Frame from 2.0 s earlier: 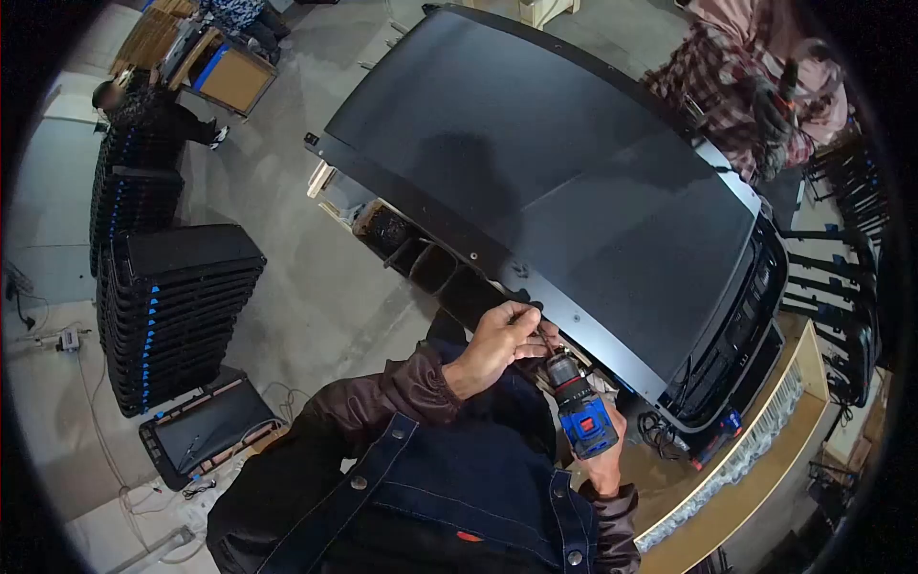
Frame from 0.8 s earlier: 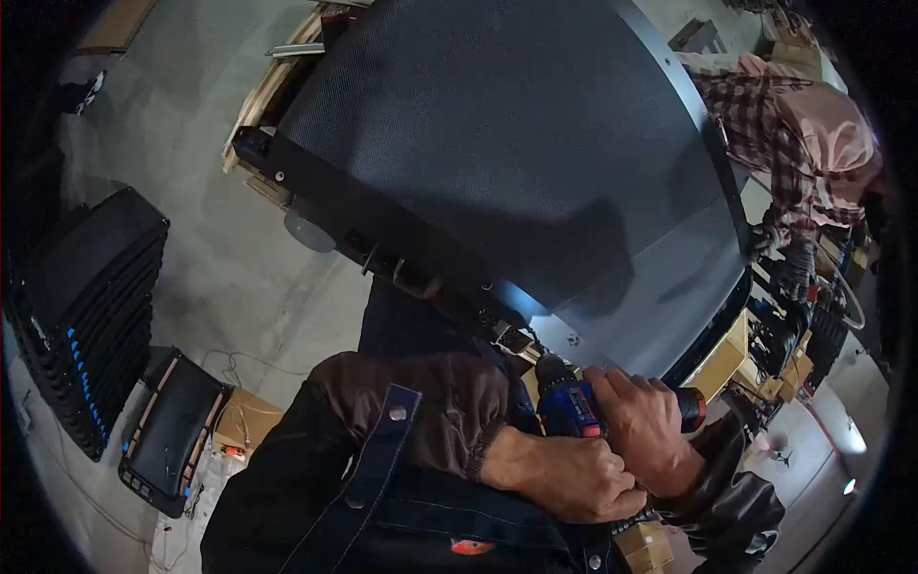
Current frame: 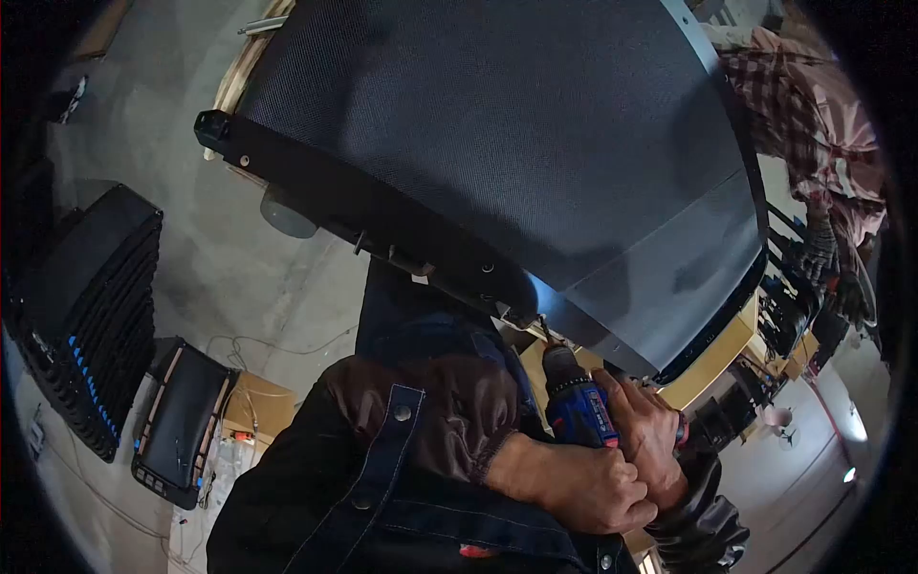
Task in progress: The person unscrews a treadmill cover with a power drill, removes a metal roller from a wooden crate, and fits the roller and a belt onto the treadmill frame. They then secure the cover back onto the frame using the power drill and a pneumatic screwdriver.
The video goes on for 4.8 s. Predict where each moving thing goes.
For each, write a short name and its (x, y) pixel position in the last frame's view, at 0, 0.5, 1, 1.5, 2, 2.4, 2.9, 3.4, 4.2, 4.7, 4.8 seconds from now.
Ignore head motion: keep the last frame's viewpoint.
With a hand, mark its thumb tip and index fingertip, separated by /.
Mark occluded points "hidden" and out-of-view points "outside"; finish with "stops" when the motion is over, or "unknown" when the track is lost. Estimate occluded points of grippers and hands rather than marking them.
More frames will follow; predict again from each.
blue cordless drill with short bit: (577, 409) (585, 403) (588, 402) (589, 389) (591, 373) (606, 405) (597, 393) (553, 354) (250, 259) (176, 234) (182, 231)
left hand: (622, 518)/(625, 503) (628, 516)/(632, 502) (645, 513)/(651, 497) (653, 493)/(656, 476) (674, 483)/(676, 468) (500, 321)/(503, 313) (516, 389)/(530, 373) (446, 318)/(469, 321) (115, 354)/(137, 328) (128, 514)/(148, 465) (120, 497)/(148, 456)
right hand: (600, 417)/(602, 365) (600, 418)/(603, 366) (595, 419)/(600, 364) (593, 412)/(598, 359) (610, 394)/(605, 344) (586, 424)/(596, 398) (562, 434)/(567, 412) (513, 398)/(514, 382) (229, 311)/(235, 240) (213, 263)/(223, 168) (223, 264)/(227, 171)

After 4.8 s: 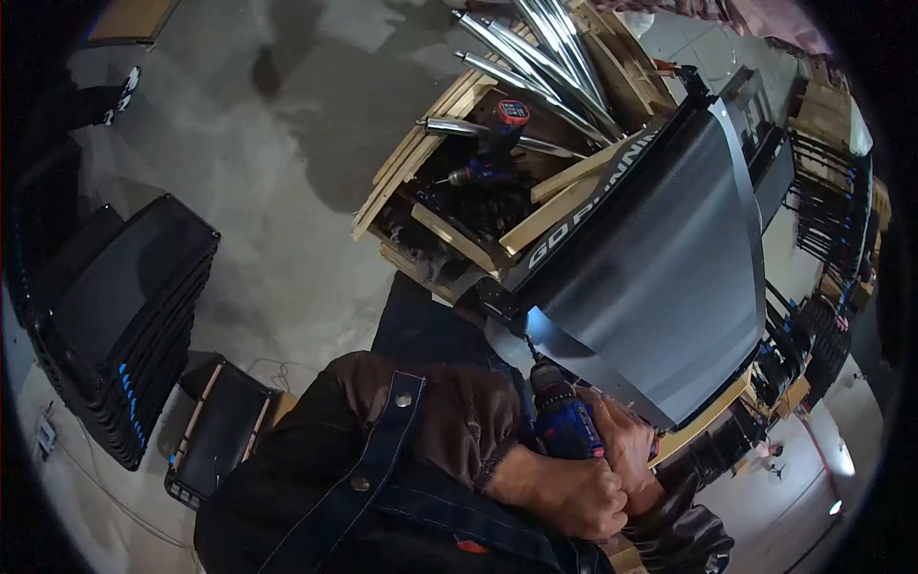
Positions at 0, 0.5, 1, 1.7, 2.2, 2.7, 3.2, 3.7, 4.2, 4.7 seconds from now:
blue cordless drill with short bit: (565, 420) (565, 410) (598, 440) (611, 388) (608, 399) stops
metal roller with black pulley: hidden hidden hidden hidden hidden hidden (668, 412) (663, 490) (621, 507) (619, 498)
clear bubble wrap sleeve: hidden hidden hidden hidden hidden hidden (674, 421) (651, 501) (620, 513) (557, 532)
left hand: (602, 534)/(600, 514) (603, 516)/(596, 496) (548, 409)/(530, 425) (575, 389)/(578, 378) (542, 399)/(539, 398) (606, 444)/(598, 440) (645, 462)/(641, 457) (661, 488)/(665, 490) (616, 506)/(622, 500) (614, 502)/(620, 493)
right hand: (580, 431)/(582, 386) (594, 407)/(585, 369) (581, 454)/(591, 434) (601, 398)/(611, 395) (600, 451)/(604, 443) (665, 424)/(663, 420) (666, 412)/(661, 408) (663, 499)/(658, 492) (619, 519)/(618, 516) (557, 534)/(554, 533)

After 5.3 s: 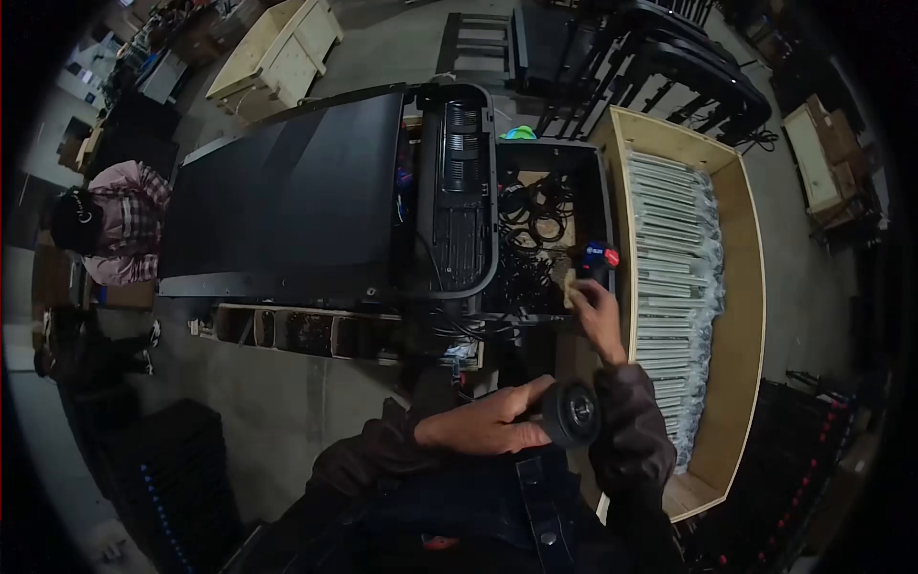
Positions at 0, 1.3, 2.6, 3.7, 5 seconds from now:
metal roller with black pulley: (552, 412) (507, 341) (472, 376) (443, 348) (345, 76)
left hand: (554, 431)/(575, 404) (512, 362)/(508, 321) (474, 401)/(474, 351) (422, 340)/(445, 314) (375, 99)/(357, 76)
right hand: (571, 293)/(573, 286) (532, 300)/(515, 295) (495, 354)/(490, 343) (479, 356)/(480, 318) (366, 47)/(388, 66)

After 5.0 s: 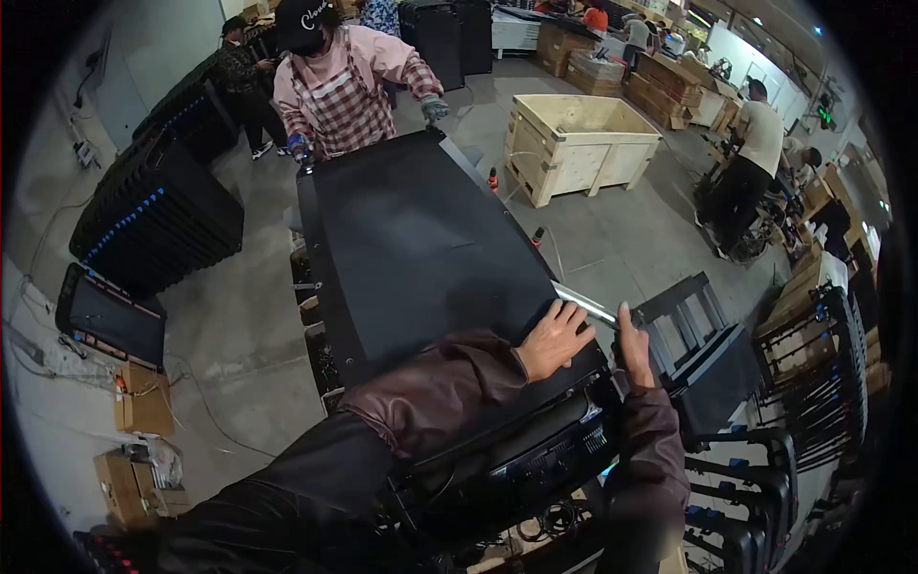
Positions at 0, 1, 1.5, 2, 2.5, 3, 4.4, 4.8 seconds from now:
metal roller with black pulley: (585, 304) (499, 414) (515, 454) (513, 446) hidden hidden hidden hidden
left hand: (570, 361)/(588, 331) (388, 471)/(384, 467) (404, 509)/(399, 503) (398, 498)/(397, 487) (415, 498)/(412, 489) stops
right hand: (628, 304)/(616, 336) (609, 338)/(605, 355) (622, 393)/(616, 410) (622, 392)/(616, 403) (467, 525)/(478, 525) (473, 522)/(479, 525) (417, 523)/(421, 522) (413, 522)/(417, 522)

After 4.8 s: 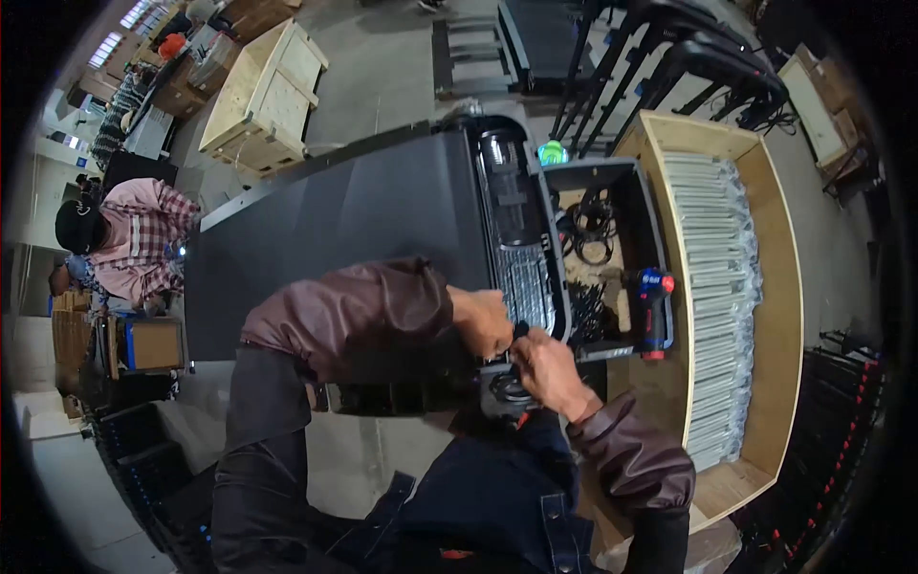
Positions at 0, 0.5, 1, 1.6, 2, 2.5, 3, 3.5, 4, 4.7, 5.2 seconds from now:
blue cordless drill with short bit: hidden hidden hidden hidden hidden hidden hidden (464, 415) (464, 415) (415, 433) (364, 403)
blue cordless drill with long bit: (653, 298) (650, 292) (667, 313) (640, 380) (645, 363) (643, 348) (639, 335) (660, 329) (660, 300) (643, 315) (643, 315)
left hand: (487, 351)/(482, 349) (485, 356)/(489, 348) (489, 355)/(490, 348) (488, 354)/(490, 349) (493, 353)/(488, 348) (485, 358)/(503, 342) (465, 287)/(462, 258) (385, 328)/(362, 310) (390, 326)/(366, 308) (326, 354)/(317, 331) (324, 351)/(315, 326)
right hand: (519, 360)/(521, 356) (651, 311)/(668, 305) (656, 331)/(662, 322) (626, 409)/(632, 394) (631, 394)/(634, 379) (631, 378)/(635, 362) (631, 368)/(639, 349) (654, 353)/(655, 331) (650, 308)/(652, 303) (447, 386)/(453, 376) (445, 347)/(455, 331)

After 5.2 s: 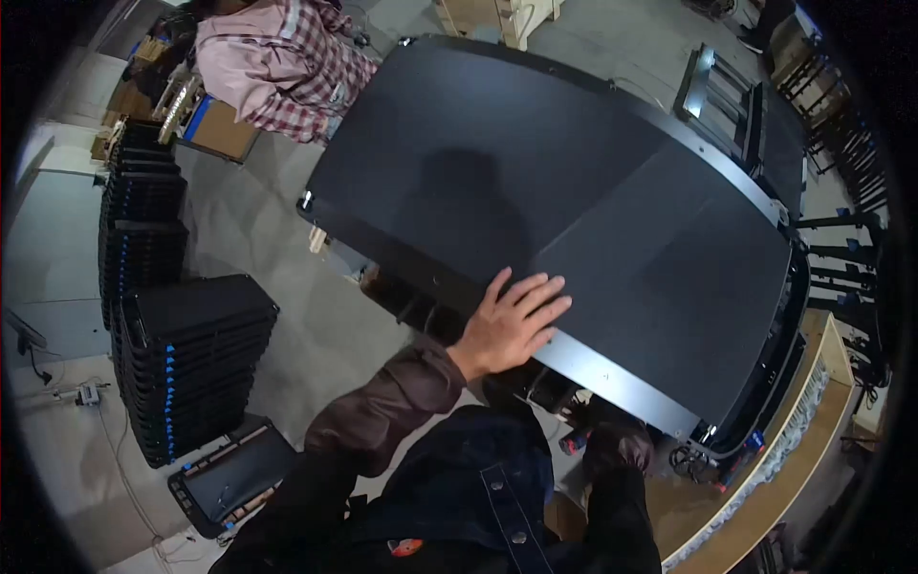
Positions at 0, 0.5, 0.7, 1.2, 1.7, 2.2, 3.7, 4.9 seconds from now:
blue cordless drill with short bit: (578, 433) hidden hidden hidden hidden hidden (574, 409) (580, 472)
black treadmill deck: (552, 222) (593, 213) (596, 216) (558, 365) (555, 140) (525, 216) (549, 237) (549, 237)
left hand: (551, 333)/(566, 300) (528, 342)/(549, 298) (464, 298)/(501, 276) (256, 414)/(277, 440) outside (492, 38)/(478, 44) (447, 369)/(447, 365) (522, 394)/(530, 388)
right hand: (587, 361)/(602, 350) (625, 393)/(609, 383) (631, 369)/(617, 358) (653, 502)/(648, 500) (598, 324)/(611, 304) (541, 442)/(550, 432) (543, 415)/(580, 414) (554, 491)/(562, 472)

